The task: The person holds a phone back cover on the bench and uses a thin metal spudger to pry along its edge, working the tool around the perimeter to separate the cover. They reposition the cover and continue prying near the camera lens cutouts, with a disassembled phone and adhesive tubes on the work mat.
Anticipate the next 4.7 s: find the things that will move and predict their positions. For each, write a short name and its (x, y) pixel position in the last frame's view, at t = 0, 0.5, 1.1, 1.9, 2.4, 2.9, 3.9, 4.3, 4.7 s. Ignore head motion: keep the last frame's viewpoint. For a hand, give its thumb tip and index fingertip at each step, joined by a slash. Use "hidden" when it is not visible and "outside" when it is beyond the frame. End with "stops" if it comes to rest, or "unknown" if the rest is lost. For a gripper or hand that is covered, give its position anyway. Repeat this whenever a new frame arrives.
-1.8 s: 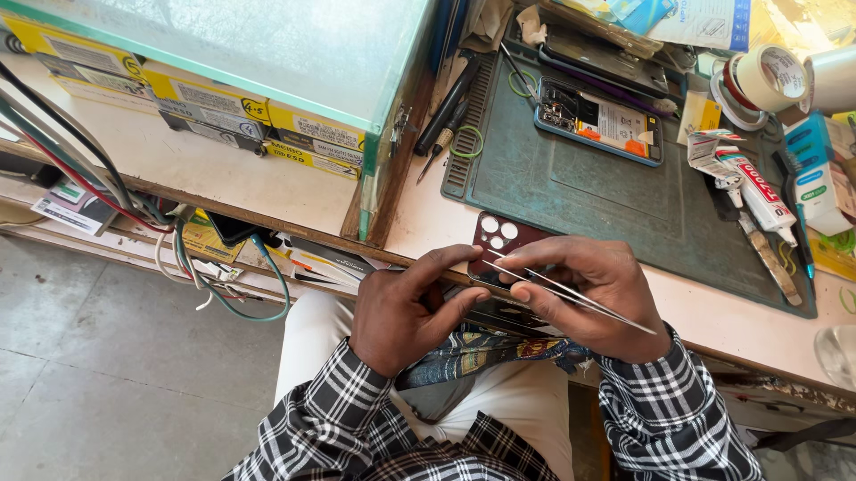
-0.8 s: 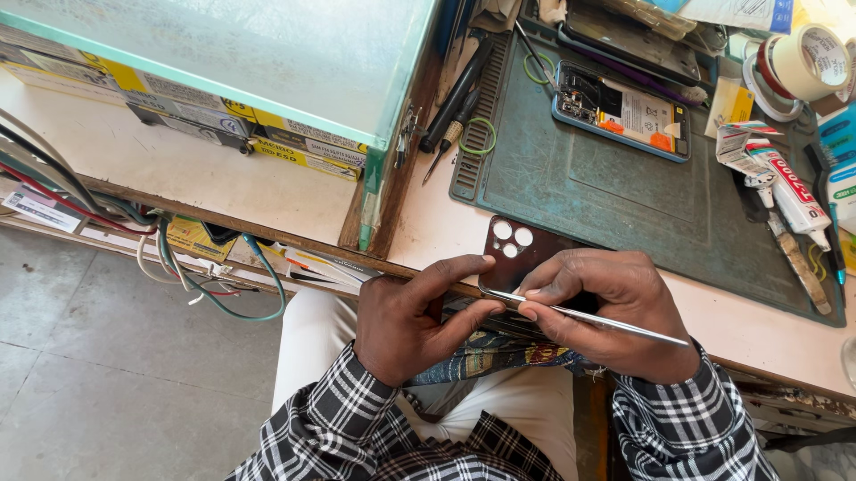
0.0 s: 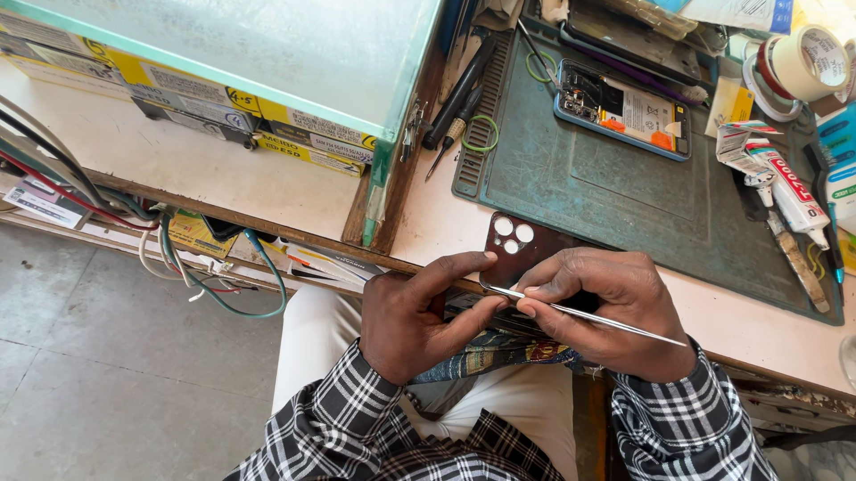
metal tweezers: (584, 315) (586, 315) (584, 314) (590, 316) (589, 316) (590, 316) (584, 327) (581, 330) (588, 333)
maroon phone back cover: (556, 265) (555, 262) (559, 263) (562, 266) (562, 265) (560, 263) (566, 274) stops

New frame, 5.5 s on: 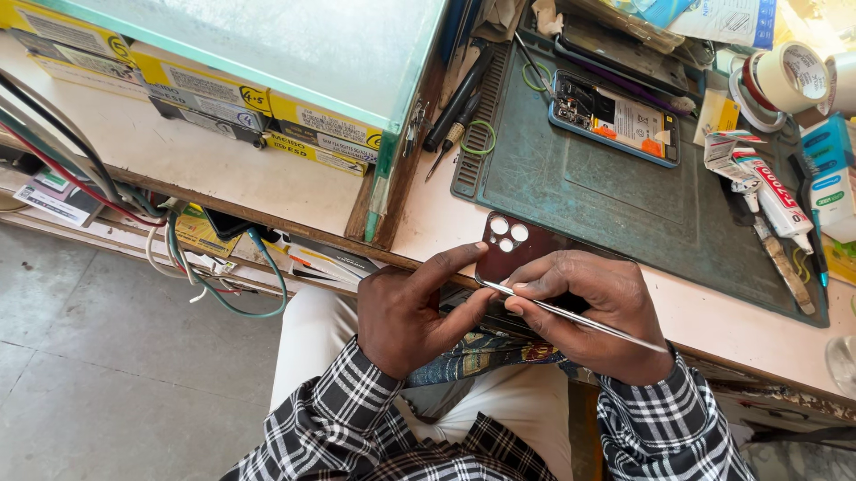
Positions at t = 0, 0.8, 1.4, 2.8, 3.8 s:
metal tweezers: (572, 315) (564, 303) (576, 298) (569, 308) (572, 308)

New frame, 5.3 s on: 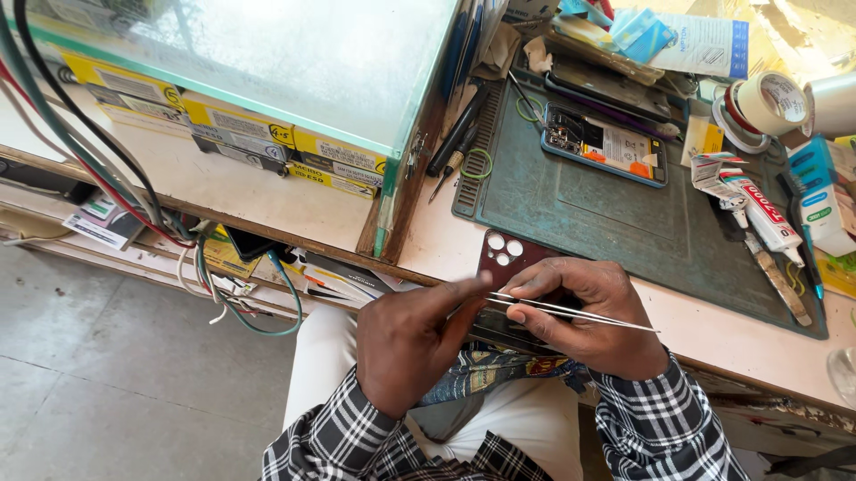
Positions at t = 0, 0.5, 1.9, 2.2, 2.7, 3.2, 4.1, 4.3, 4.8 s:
metal tweezers: (572, 313) (604, 304) (556, 310) (547, 316) (547, 325) (567, 319) (590, 308) (602, 301) (614, 311)
maroon phone back cover: (551, 277) (569, 287) (544, 272) (539, 271) (544, 276) (549, 280) (561, 293) stops
left hand: (480, 305)/(483, 275) (496, 333)/(471, 345) (478, 301)/(469, 262) (477, 302)/(466, 265) (479, 303)/(469, 263) (483, 305)/(474, 267) (491, 283)/(477, 280) (488, 277)/(471, 278) (469, 271)/(445, 290)
right hand: (517, 313)/(519, 299) (557, 306)/(552, 302) (505, 308)/(510, 287) (497, 306)/(502, 294) (495, 316)/(499, 297) (510, 314)/(514, 298) (538, 307)/(543, 290) (553, 294)/(543, 268) (553, 291)/(538, 279)

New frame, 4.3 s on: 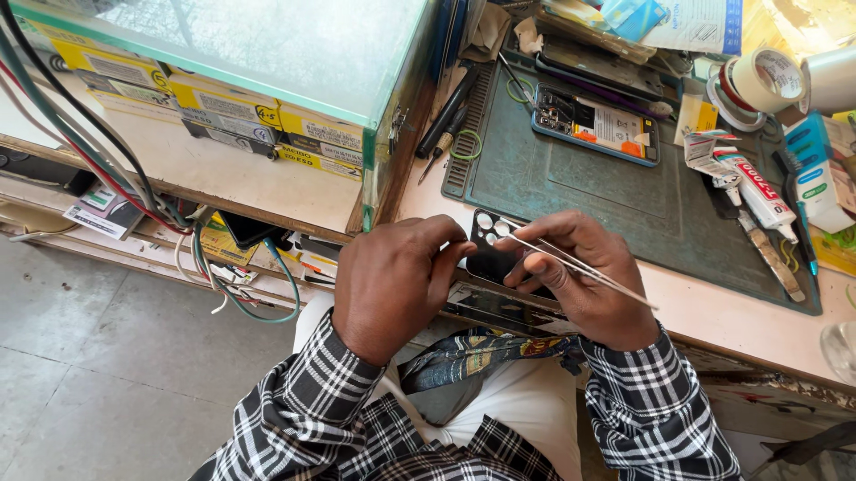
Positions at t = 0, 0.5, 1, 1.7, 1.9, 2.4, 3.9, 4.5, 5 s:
metal tweezers: (579, 267) (590, 276) (578, 311) (569, 334) (588, 335) (626, 282) (600, 275) (596, 276) (587, 276)
maroon phone back cover: (542, 261) (543, 262) (546, 264) (577, 279) (586, 274) (590, 268) (583, 247) stops
left hand: (467, 245)/(451, 248) (447, 240)/(425, 259) (441, 317)/(449, 299) (458, 330)/(451, 322) (470, 334)/(463, 325) (519, 337)/(534, 283) (505, 300)/(525, 250) (504, 305)/(520, 251) (502, 299)/(518, 247)
right hand: (531, 261)/(523, 238) (530, 258)/(517, 249) (543, 297)/(548, 278) (548, 323)/(549, 306) (557, 317)/(563, 301) (573, 264)/(559, 241) (550, 262)/(553, 254) (543, 266)/(544, 255) (536, 264)/(537, 253)

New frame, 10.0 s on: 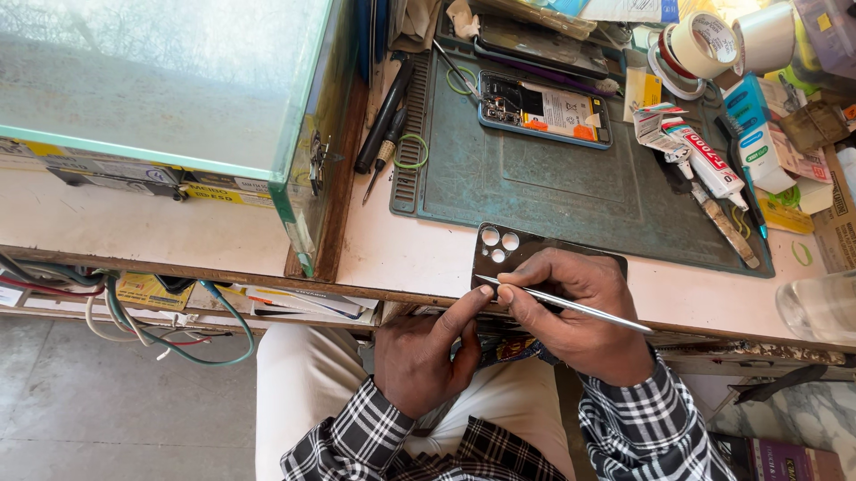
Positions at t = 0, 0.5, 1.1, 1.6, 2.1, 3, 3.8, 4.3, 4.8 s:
metal tweezers: (564, 303) (558, 304) (559, 303) (565, 295) (595, 297) (595, 307) (566, 308) (550, 317) (551, 318)
maroon phone back cover: (548, 271) (549, 271) (552, 271) (553, 272) (568, 287) (582, 295) (553, 282) (549, 271) (552, 272)
left hand: (468, 327)/(483, 282) (471, 328)/(485, 283) (472, 328)/(487, 281) (475, 329)/(487, 280) (496, 302)/(485, 285) (515, 353)/(472, 351) (478, 320)/(478, 300) (485, 314)/(475, 293) (488, 315)/(478, 294)
right hand: (503, 293)/(504, 283) (504, 295)/(506, 285) (504, 288)/(507, 282) (509, 284)/(509, 274) (534, 283)/(532, 278) (539, 299)/(540, 282) (508, 301)/(515, 294) (499, 292)/(517, 286) (499, 294)/(516, 284)

